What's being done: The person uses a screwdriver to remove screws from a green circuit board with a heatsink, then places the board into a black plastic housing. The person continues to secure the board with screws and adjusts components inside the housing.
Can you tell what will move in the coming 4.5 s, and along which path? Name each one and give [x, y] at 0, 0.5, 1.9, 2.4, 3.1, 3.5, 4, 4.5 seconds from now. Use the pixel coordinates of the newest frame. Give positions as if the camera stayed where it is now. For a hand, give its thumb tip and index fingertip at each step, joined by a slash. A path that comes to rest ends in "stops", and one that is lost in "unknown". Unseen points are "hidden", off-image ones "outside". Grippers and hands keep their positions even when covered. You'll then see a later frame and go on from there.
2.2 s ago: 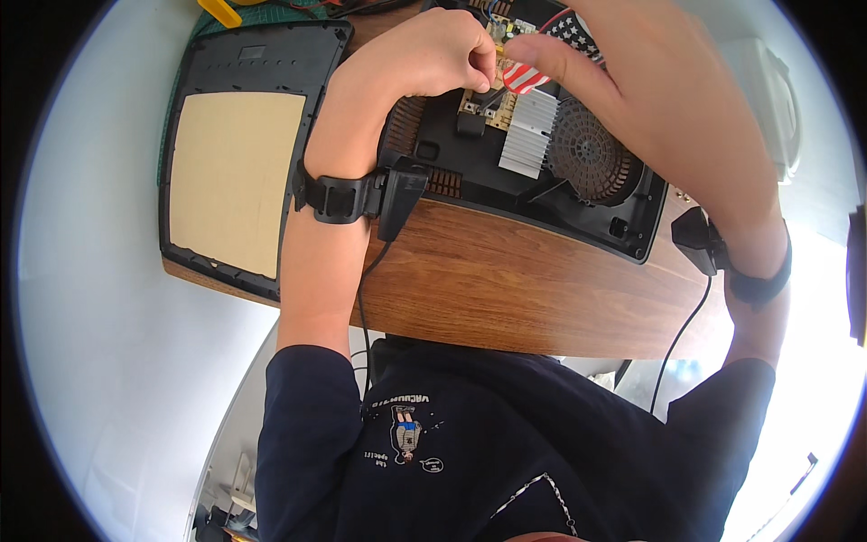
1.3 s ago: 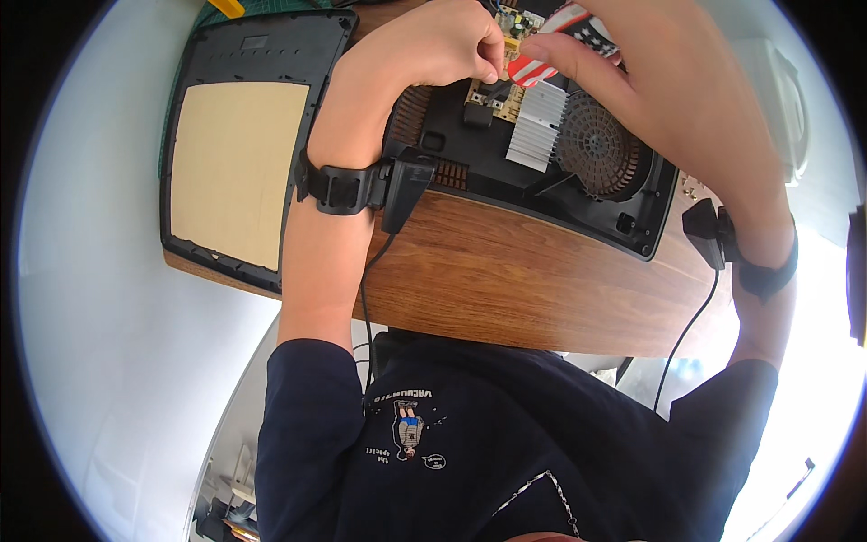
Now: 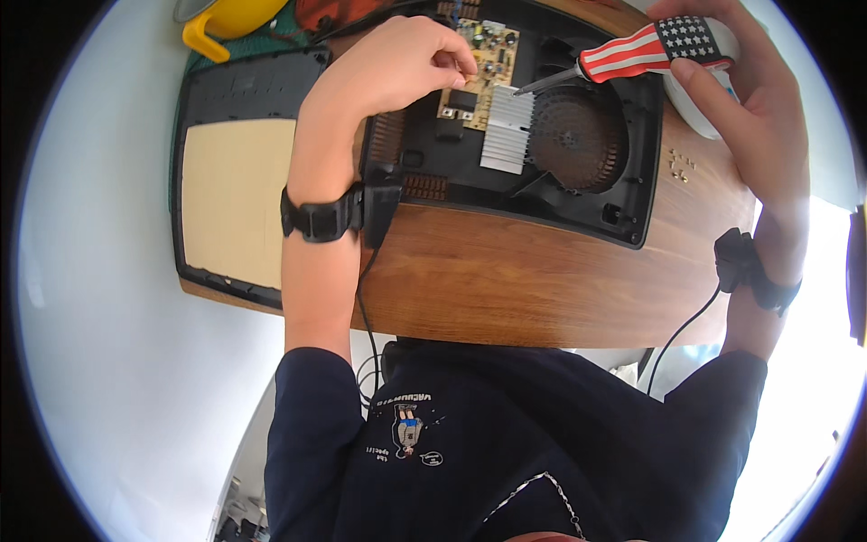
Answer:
stars-and-stripes screwdriver: [626, 57] [700, 112] hidden [743, 127] [702, 111] stops
circuit board with heatsink: [488, 92] [488, 92] [488, 92] [488, 92] [490, 93] [488, 92] [445, 68] [467, 77]
small metal screw: [516, 92] [576, 111] hidden hidden hidden hidden hidden hidden
left hand: [460, 79]/[467, 68] [565, 112]/[561, 99] [659, 148]/[660, 139] [457, 40]/[452, 25] [454, 110]/[458, 96] [440, 114]/[452, 96] [373, 96]/[411, 56] [401, 102]/[432, 70]
right hand: [685, 68]/outside [740, 129]/[740, 70] [811, 162]/[804, 130] [752, 162]/[718, 90] [704, 130]/[676, 87] [706, 134]/[676, 93] stops

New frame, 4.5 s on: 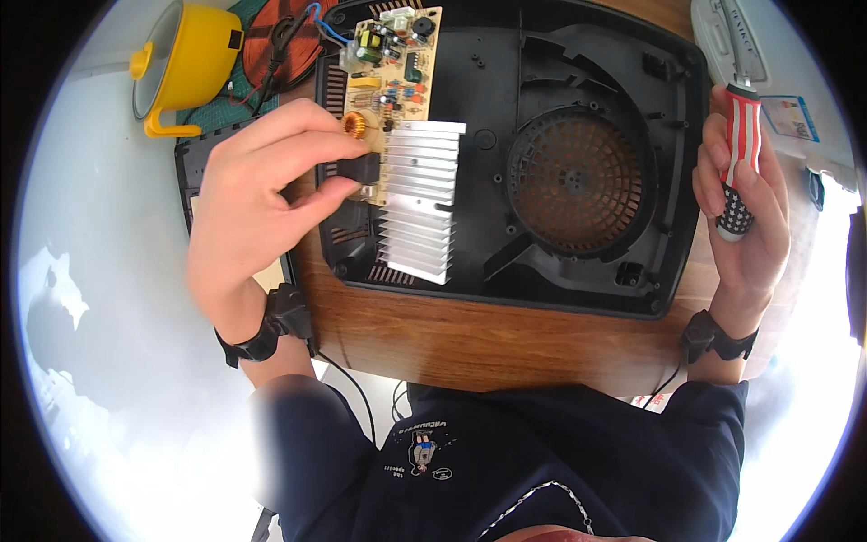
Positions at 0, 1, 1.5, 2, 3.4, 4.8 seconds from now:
stars-and-stripes screwdriver: [742, 127] [739, 130] [735, 122] [735, 121] [733, 117] [729, 113]
circuit board with heatsink: [397, 138] [385, 165] [433, 160] [430, 156] [397, 134] [436, 136]
left hand: [333, 188]/[348, 148] [318, 220]/[336, 175] [380, 210]/[392, 177] [376, 206]/[391, 174] [345, 193]/[357, 160] [393, 191]/[412, 156]
right hand: [744, 164]/[705, 89] [740, 160]/[704, 95] [738, 157]/[701, 90] [735, 156]/[701, 87] [731, 157]/[701, 83] [727, 152]/[696, 85]

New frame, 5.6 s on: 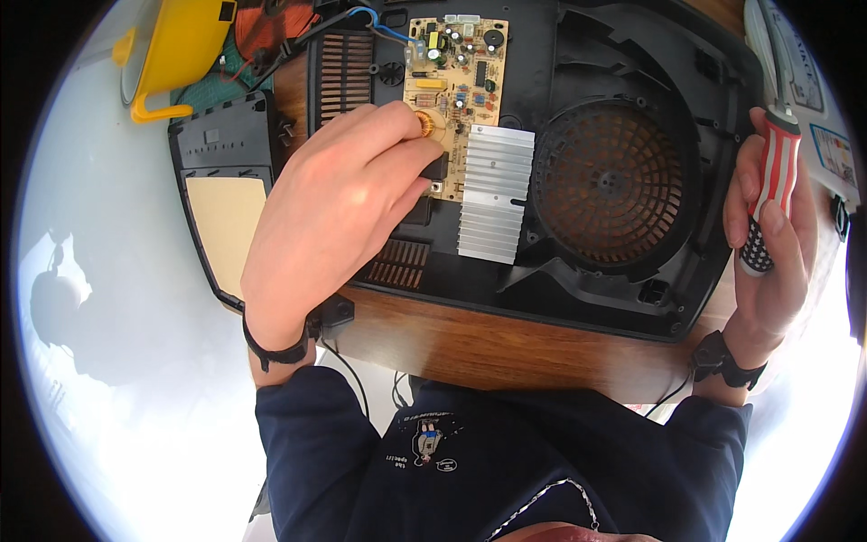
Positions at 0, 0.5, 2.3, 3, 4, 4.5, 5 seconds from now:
stars-and-stripes screwdriver: [779, 156] [778, 153] [559, 158] [550, 157] [551, 154] [565, 148] [572, 149]
left hand: [411, 184]/[427, 155] [411, 183]/[426, 155] [417, 190]/[433, 156] [413, 190]/[422, 159] [414, 187]/[424, 158] [394, 184]/[407, 155] [383, 176]/[384, 137]
right hand: [771, 201]/[745, 110] [773, 201]/[747, 111] [614, 169]/[587, 127] [599, 178]/[574, 133] [599, 171]/[567, 129] [610, 163]/[569, 117] [615, 155]/[574, 120]

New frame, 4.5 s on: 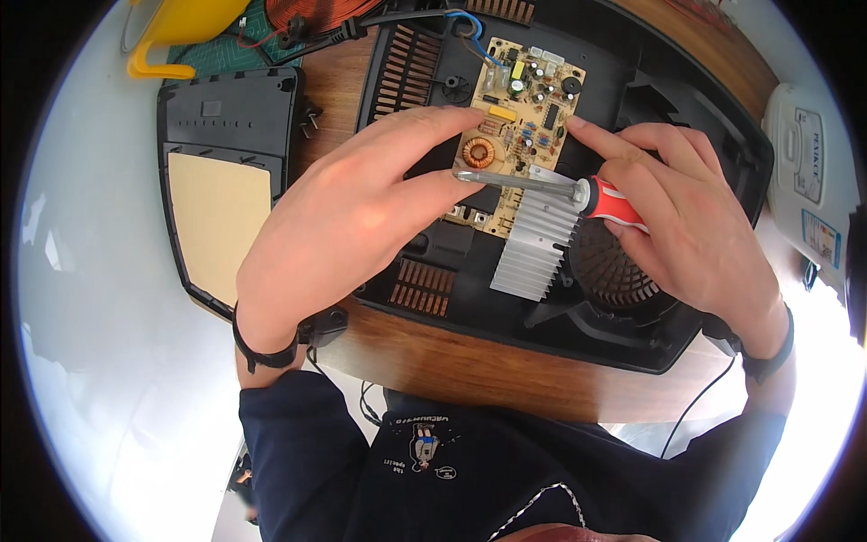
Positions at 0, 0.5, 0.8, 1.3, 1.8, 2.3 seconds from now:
left hand: [433, 205]/[458, 177] [420, 193]/[434, 152] [428, 190]/[444, 150] [425, 249]/[431, 171] [414, 256]/[442, 175] [429, 258]/[442, 174]

